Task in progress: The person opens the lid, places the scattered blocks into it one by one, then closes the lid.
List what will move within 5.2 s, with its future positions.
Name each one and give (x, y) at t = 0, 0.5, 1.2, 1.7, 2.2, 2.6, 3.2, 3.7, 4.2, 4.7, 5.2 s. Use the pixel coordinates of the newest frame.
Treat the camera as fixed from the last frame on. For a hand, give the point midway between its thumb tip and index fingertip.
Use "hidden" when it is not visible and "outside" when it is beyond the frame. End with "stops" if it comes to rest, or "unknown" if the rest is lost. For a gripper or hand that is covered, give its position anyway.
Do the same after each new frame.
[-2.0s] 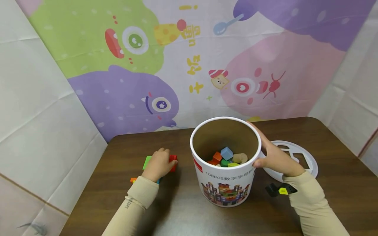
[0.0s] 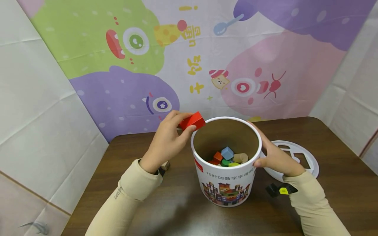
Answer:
red rectangular block: (193, 122) (226, 133) (219, 159) stops
natural wood rectangular block: (166, 166) (166, 166) (166, 166) (166, 166) (166, 166) (166, 166) (165, 163) (168, 155) (173, 139) (201, 128) (231, 139)
left hand: (193, 122) (223, 132) (228, 140) (213, 132) (174, 147) (167, 158) (163, 159) (168, 153) (173, 136) (200, 126) (229, 138)

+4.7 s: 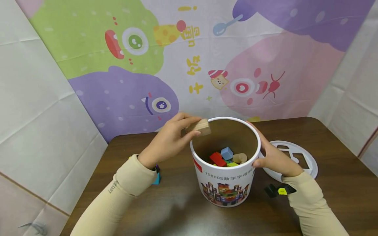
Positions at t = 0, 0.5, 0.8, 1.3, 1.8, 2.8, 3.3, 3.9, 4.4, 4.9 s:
natural wood rectangular block: (200, 128) (230, 139) (236, 147) hidden hidden hidden hidden hidden hidden hidden
green rectangular block: (147, 161) (147, 161) (147, 161) (147, 161) (148, 161) (149, 160) (149, 160) (151, 152) (164, 134) (201, 127)
left hand: (199, 127) (228, 138) (233, 145) (231, 145) (196, 126) (150, 158) (150, 162) (151, 147) (164, 131) (200, 125)

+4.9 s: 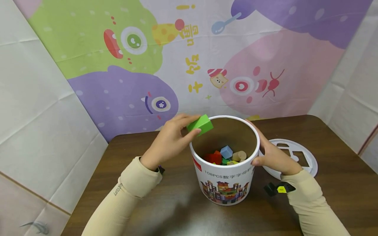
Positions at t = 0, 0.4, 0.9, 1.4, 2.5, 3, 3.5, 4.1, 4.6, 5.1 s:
green rectangular block: (200, 126) (230, 132) (237, 145) (228, 158) stops
small purple block: hidden hidden hidden hidden hidden (156, 167) (157, 164) (166, 145) (197, 132) (224, 135)
left hand: (199, 124) (228, 129) (234, 141) (229, 138) (162, 155) (158, 165) (159, 161) (167, 141) (197, 129) (224, 134)

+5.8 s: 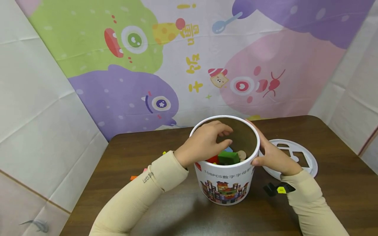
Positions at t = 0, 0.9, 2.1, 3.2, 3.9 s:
turquoise block: (155, 179) (155, 179) (156, 179) (164, 140) (220, 136)
left hand: (227, 136) (169, 152) (156, 174) (167, 138) (219, 135)

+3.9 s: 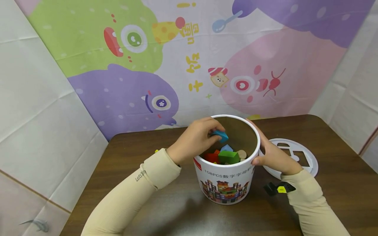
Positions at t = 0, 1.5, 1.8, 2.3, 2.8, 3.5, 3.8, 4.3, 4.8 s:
turquoise block: (220, 136) (212, 152) stops
long orange block: (137, 179) (137, 179) (137, 179) (137, 179) (137, 180) (143, 167) (150, 153) (181, 136) (212, 130)
left hand: (219, 135) (198, 127) (172, 140) (149, 167) (141, 179) (144, 165) (151, 153) (181, 137) (212, 131)

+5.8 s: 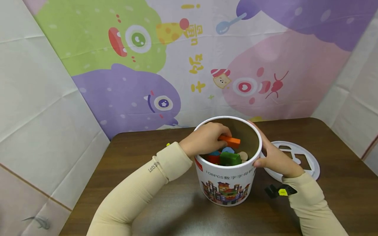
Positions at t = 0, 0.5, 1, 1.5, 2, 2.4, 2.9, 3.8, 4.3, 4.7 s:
long orange block: (230, 141) (221, 157) stops
small pink block: hidden hidden hidden hidden (150, 173) (150, 173) (150, 171) (175, 139) (213, 138) (225, 144)
left hand: (226, 141) (227, 137) (204, 130) (169, 148) (154, 167) (153, 170) (152, 168) (177, 138) (214, 138) (224, 144)

